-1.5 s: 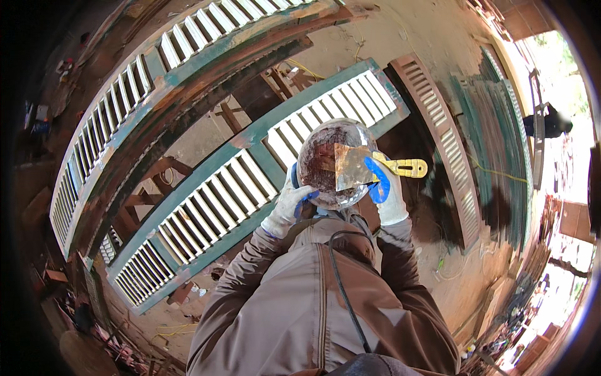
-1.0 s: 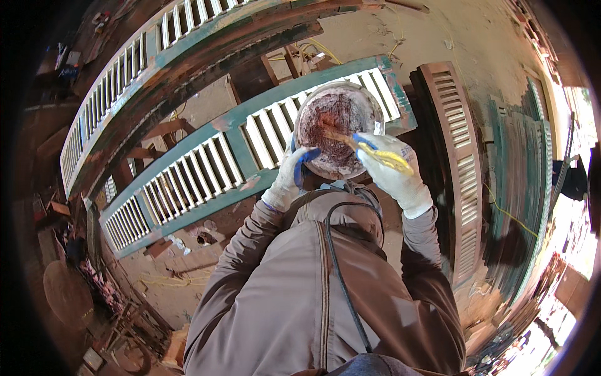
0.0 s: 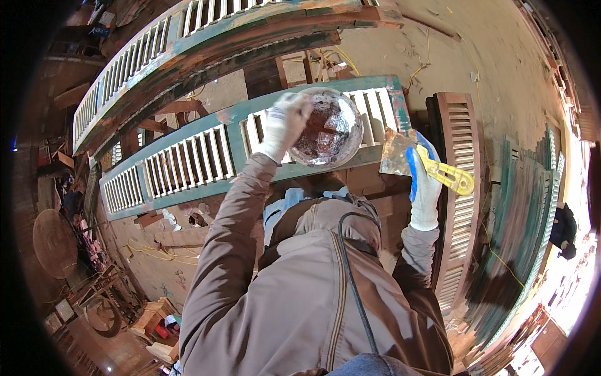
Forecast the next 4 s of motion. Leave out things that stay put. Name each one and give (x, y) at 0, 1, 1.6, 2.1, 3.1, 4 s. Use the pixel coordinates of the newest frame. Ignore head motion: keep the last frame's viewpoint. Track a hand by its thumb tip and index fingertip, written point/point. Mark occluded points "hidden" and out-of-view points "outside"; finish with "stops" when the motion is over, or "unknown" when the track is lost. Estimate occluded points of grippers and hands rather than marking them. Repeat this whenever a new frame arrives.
metal bowl of brown putty: (323, 128) (323, 128) (334, 122) (316, 124) stops
yellow-handled putty scraper: (425, 164) (306, 149) (401, 130) (408, 116) (411, 108) (414, 151)
flat wooden stirring stick: (321, 128) (284, 101) (296, 94) (265, 120) (265, 122) (268, 117)
left hand: (310, 106)/(309, 101) (287, 114)/(295, 113) (300, 108)/(306, 105) (273, 130)/(276, 122) (261, 116)/(257, 112) (143, 53)/(150, 55)
right hand: (411, 152)/(416, 136) (312, 139)/(313, 137) (392, 131)/(387, 122) (405, 107)/(401, 94) (410, 109)/(402, 102) (412, 147)/(401, 142)

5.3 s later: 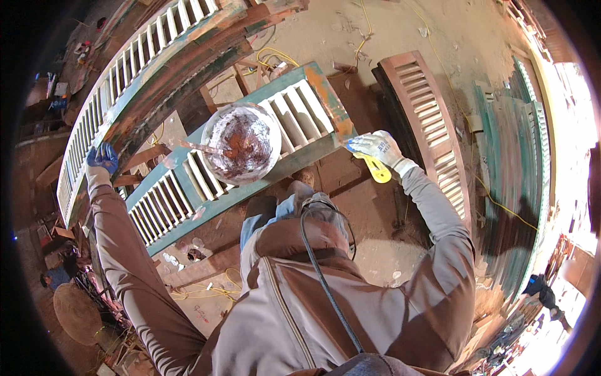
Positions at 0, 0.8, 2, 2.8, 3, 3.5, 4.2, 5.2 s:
metal bowl of brown putty: (240, 143) (240, 143) (232, 145) (175, 174) stops
yellow-handled putty scraper: (364, 155) (336, 75) (356, 181) (362, 190) (374, 205) (341, 183) (330, 173) (351, 155)
flat wooden stirring stick: (203, 149) (203, 149) (200, 151) (155, 193) stops
left hand: (95, 142)/(102, 139) (210, 172)/(193, 172) (209, 169)/(212, 163) (330, 180)/(332, 153) (352, 161)/(359, 139) (213, 237)/(204, 216) (179, 221)/(163, 223) (100, 100)/(109, 94)
right hand: (364, 149)/(354, 141) (336, 73)/(324, 66) (354, 171)/(346, 162) (363, 179)/(368, 167) (370, 194)/(378, 181) (342, 175)/(334, 166) (333, 166)/(335, 155) (346, 150)/(349, 141)

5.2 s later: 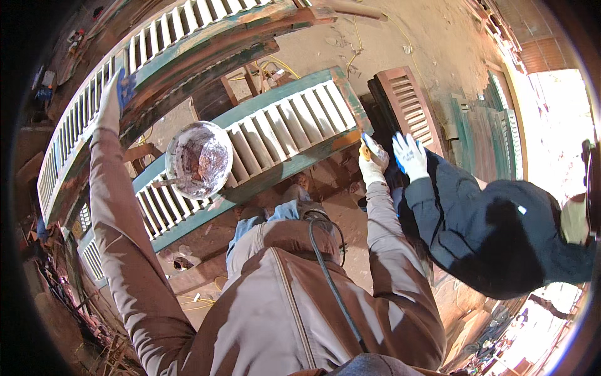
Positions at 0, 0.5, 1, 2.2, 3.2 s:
metal bowl of brown putty: (199, 160) (199, 160) (199, 160) (149, 214) (134, 240)
yellow-handled putty scraper: (364, 149) (313, 176) (301, 189) (258, 220) (293, 206)
flat wooden stirring stick: (171, 181) (171, 181) (171, 181) (135, 241) (135, 267)
left hand: (121, 72)/(128, 70) (132, 159)/(136, 148) (140, 217)/(144, 209) (161, 239)/(165, 234) (155, 257)/(155, 248)
right hand: (360, 144)/(362, 136) (313, 173)/(313, 162) (296, 182)/(294, 173) (259, 212)/(252, 200) (286, 199)/(282, 185)

